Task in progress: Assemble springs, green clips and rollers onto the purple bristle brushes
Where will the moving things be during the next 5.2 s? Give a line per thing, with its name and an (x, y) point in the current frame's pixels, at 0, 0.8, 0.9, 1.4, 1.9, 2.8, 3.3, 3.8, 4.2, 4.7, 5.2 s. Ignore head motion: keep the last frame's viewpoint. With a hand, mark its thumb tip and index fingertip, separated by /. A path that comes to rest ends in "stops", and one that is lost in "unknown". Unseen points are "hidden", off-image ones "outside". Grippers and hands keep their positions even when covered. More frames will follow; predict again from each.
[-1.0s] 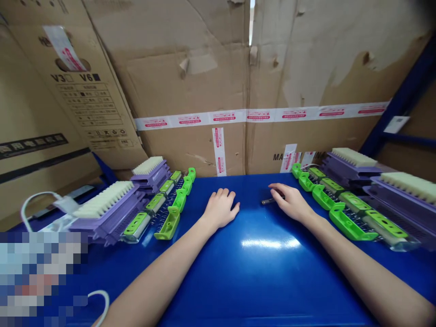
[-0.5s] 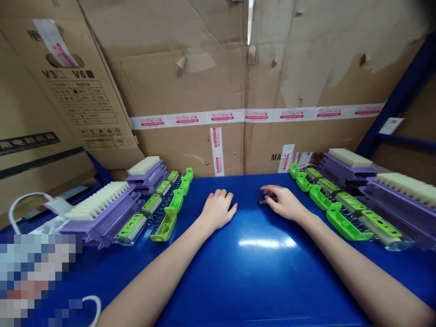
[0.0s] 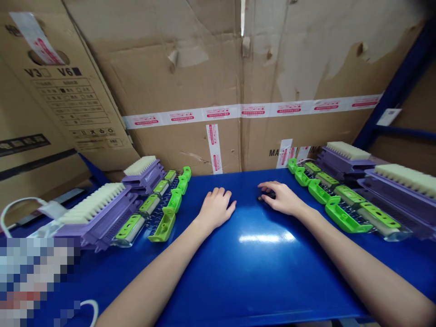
small screwdriver: (265, 196) (260, 203) (258, 204) (255, 206) (259, 200) (281, 195) (286, 202) stops
purple brush with white bristles: (348, 154) (348, 154) (348, 154) (348, 154) (348, 154) (348, 154) (348, 154) (342, 149) (337, 145) (254, 177) (249, 184)
left hand: (234, 201)/(229, 196) (235, 202)/(231, 198) (237, 203)/(234, 198) (243, 208)/(244, 197) (252, 218)/(256, 212) (251, 218)/(254, 211) stops
right hand: (264, 195)/(257, 188) (257, 204)/(250, 197) (255, 205)/(248, 197) (259, 202)/(247, 195) (262, 199)/(256, 196) (281, 191)/(277, 185) (317, 151)/(325, 148) unknown

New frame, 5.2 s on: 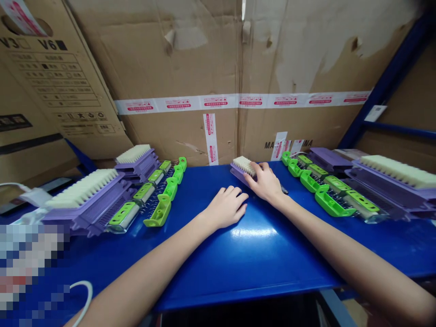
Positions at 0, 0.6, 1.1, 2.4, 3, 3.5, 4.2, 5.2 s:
purple brush with white bristles: (246, 170) (240, 171) (238, 174) stops
left hand: (247, 205)/(246, 199) (241, 187)/(233, 170) (229, 187)/(231, 169) (229, 186)/(229, 167) (232, 186)/(228, 167) (237, 189)/(226, 168) (228, 181)/(224, 169) (227, 184)/(217, 171)
right hand: (246, 174)/(250, 163) (247, 177)/(244, 168) (248, 179)/(244, 170) (246, 181)/(245, 169) (246, 183)/(244, 169) (250, 180)/(246, 168) (269, 168)/(269, 160) (326, 199)/(327, 191)

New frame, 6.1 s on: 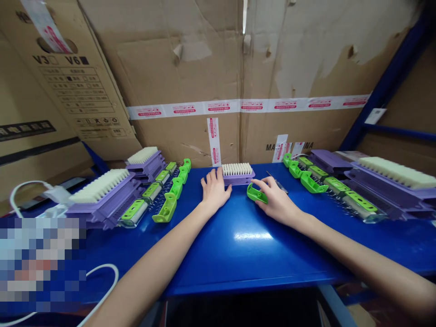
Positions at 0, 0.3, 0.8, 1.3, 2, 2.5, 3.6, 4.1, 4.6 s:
purple brush with white bristles: (236, 174) (234, 171) (233, 172) (234, 171) (234, 172) (231, 176) (232, 180) (231, 181) (230, 184)
green plastic clip: (258, 194) (249, 179) (250, 185) (249, 183) (252, 179) (248, 182) (248, 183) (248, 185) (246, 187)
left hand: (229, 184)/(222, 168) (235, 187)/(239, 174) (234, 186)/(236, 176) (233, 186)/(235, 177) (234, 185)/(235, 170) (236, 187)/(231, 170) (243, 195)/(239, 165) (243, 199)/(242, 170) (241, 199)/(238, 178)
right hand: (258, 199)/(249, 182) (246, 180)/(245, 163) (248, 192)/(246, 173) (250, 181)/(252, 169) (248, 181)/(258, 163) (246, 188)/(250, 167) (245, 192)/(247, 166) (243, 195)/(246, 167) (241, 197)/(245, 168)

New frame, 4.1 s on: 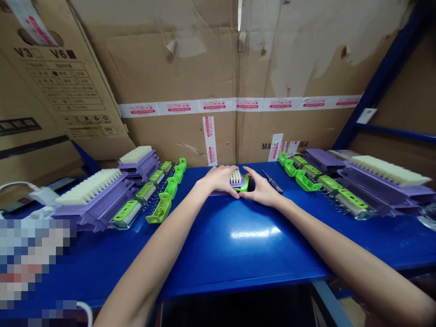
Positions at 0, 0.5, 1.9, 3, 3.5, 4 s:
left hand: (239, 198)/(238, 169) (237, 199)/(234, 177) (234, 201)/(232, 184) (237, 202)/(238, 177) (236, 200)/(240, 176) (236, 200)/(240, 173)

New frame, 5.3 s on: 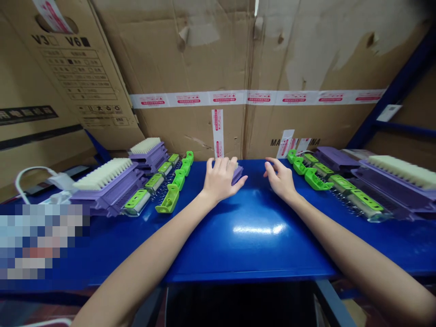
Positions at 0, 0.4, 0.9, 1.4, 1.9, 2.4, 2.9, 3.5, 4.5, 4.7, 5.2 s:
left hand: (243, 177)/(235, 161) (225, 174)/(232, 164) (223, 175)/(219, 161) stops
right hand: (266, 162)/(263, 159) (264, 167)/(262, 161) (260, 178)/(257, 171) (260, 178)/(257, 172) (260, 178)/(257, 172) (260, 179)/(257, 172) (260, 179)/(257, 172) (260, 179)/(257, 172) (260, 179)/(256, 173) (260, 179)/(256, 173) (288, 167)/(286, 158)

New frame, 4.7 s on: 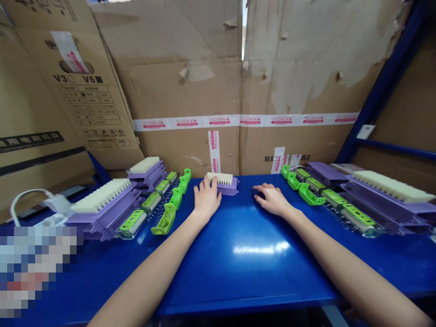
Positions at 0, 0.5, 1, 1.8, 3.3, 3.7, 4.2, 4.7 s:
green and clear roller: (359, 219) (359, 219) (354, 213) (360, 220) (361, 221) (370, 209) (343, 212) (338, 213)
right hand: (256, 195)/(253, 188) (281, 183)/(278, 175) (348, 211)/(351, 213) (359, 220)/(359, 221) (362, 222)/(363, 221) (373, 213)/(376, 207) (349, 218)/(348, 212) (343, 220)/(344, 213)

